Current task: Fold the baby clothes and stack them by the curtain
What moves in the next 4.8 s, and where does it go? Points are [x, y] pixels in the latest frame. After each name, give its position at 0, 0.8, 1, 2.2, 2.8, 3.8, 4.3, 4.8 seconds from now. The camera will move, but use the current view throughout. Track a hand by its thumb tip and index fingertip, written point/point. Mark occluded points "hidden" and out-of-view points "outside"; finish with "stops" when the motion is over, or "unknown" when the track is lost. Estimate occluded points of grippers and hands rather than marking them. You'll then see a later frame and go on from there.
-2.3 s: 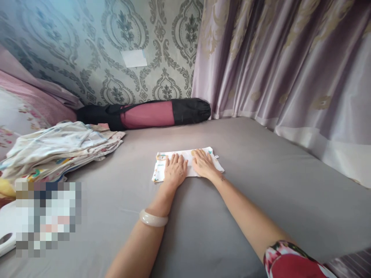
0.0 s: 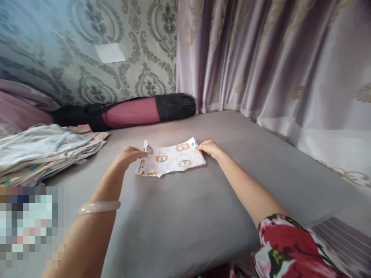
folded white baby garment with orange print: [170, 158] [247, 135] [255, 133] [259, 130] [257, 131] [216, 134] stops
left hand: [151, 154]/[144, 157] [225, 137]/[222, 142] [235, 136]/[233, 141] [234, 140]/[233, 145] [230, 136]/[229, 142] [170, 151]/[168, 148] [157, 152]/[152, 148] [156, 151]/[151, 147]

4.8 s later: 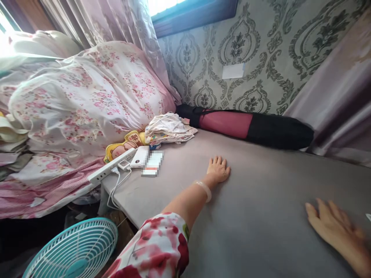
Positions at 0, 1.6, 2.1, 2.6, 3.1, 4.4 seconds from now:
white baby top with blue trim: [165, 124] hidden [172, 122] [212, 142] [239, 196] [250, 208]

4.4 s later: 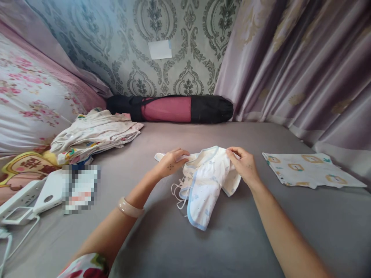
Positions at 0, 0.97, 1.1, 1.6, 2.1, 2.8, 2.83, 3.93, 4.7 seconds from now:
white baby top with blue trim: [206, 179] [204, 177] [202, 171] [194, 152] [196, 137] [197, 163] [199, 163] [201, 141] [195, 186]
left hand: [188, 159]/[191, 157] [174, 142]/[173, 142] [168, 134]/[167, 135] [164, 118]/[162, 121] [165, 106]/[164, 108] unknown
right hand: [227, 151]/[226, 151] [238, 148]/[234, 148] [244, 142]/[239, 140] [239, 125]/[234, 125] [235, 113]/[231, 115] [239, 122]/[233, 124] [240, 123]/[232, 124] [241, 115]/[236, 115] [212, 154]/[211, 156]

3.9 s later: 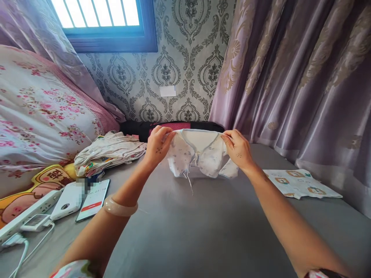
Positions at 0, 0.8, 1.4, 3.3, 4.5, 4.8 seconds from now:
white baby top with blue trim: [198, 153] [194, 199] [195, 200] [192, 185] stops
left hand: [174, 133]/[174, 135] [176, 167]/[176, 168] [182, 168]/[180, 169] [150, 164]/[149, 165] [152, 172]/[149, 171] [169, 207]/[167, 193]
right hand: [223, 136]/[221, 136] [208, 169]/[207, 171] [203, 169]/[203, 171] [236, 173]/[234, 174] unknown

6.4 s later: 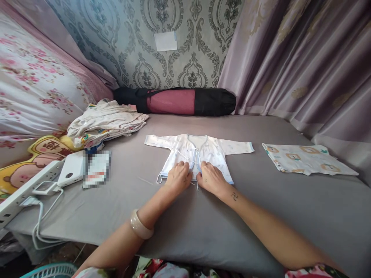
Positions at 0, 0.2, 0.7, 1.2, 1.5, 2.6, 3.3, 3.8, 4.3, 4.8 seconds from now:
left hand: [189, 173]/[189, 172] [187, 173]/[189, 174] [194, 165]/[196, 167] [192, 169]/[194, 168] [194, 169]/[192, 161] [179, 163]/[178, 162] [191, 165]/[189, 163] [195, 165]/[191, 169] [195, 169]/[192, 170] [192, 167]/[194, 160]
right hand: [202, 173]/[201, 170] [202, 172]/[201, 170] [202, 160]/[204, 161] [197, 168]/[192, 168] [208, 167]/[203, 161] [198, 156]/[194, 158] [197, 142]/[196, 143] [204, 146]/[199, 145] [205, 145]/[201, 143] [196, 156]/[195, 148]

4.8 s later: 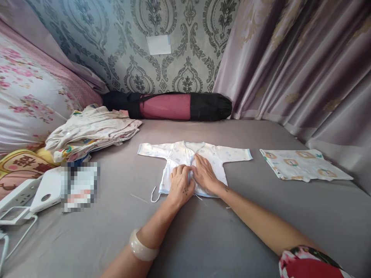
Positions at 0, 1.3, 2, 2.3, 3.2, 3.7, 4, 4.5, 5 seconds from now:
left hand: [190, 179]/[192, 171] [200, 181]/[195, 168] [195, 177]/[186, 163] [194, 177]/[186, 164] [186, 175]/[182, 165] [153, 186]/[152, 183] [154, 194]/[151, 194] [129, 168]/[129, 170] [157, 140]/[154, 137]
right hand: [194, 166]/[193, 157] [206, 142]/[206, 143] [182, 142]/[180, 142] [183, 141]/[181, 142] [191, 164]/[194, 154] [198, 185]/[197, 170] unknown

